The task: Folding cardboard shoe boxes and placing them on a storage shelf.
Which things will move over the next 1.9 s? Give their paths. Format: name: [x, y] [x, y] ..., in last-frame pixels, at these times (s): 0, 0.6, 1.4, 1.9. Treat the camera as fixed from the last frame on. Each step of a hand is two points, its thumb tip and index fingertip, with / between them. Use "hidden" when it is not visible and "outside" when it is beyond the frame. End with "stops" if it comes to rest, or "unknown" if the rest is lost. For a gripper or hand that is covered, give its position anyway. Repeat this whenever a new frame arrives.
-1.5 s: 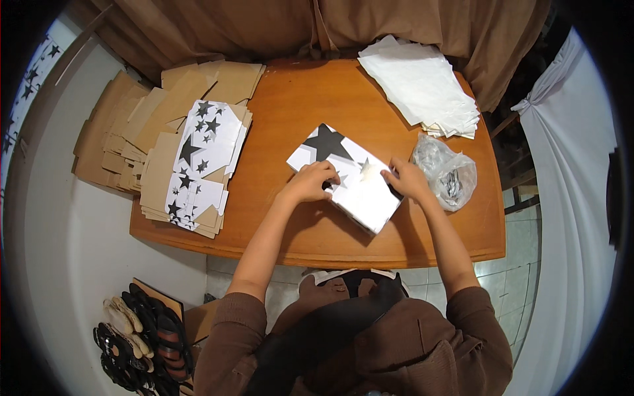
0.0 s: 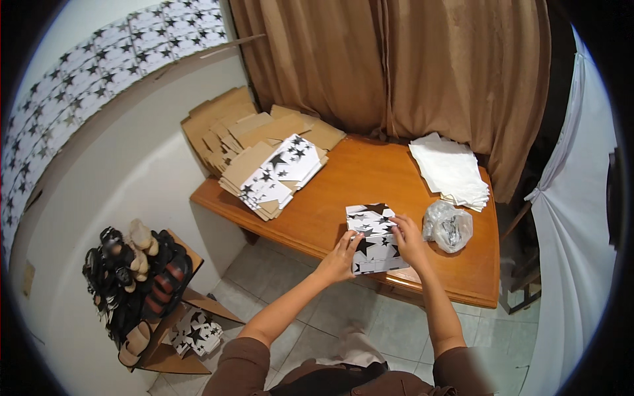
white shoe box with black stars: [375, 239] [269, 271] hidden hidden
left hand: [356, 272]/[361, 233] [277, 312]/[258, 281] unknown
right hand: [389, 232]/[391, 218] [305, 291]/[277, 277] unknown

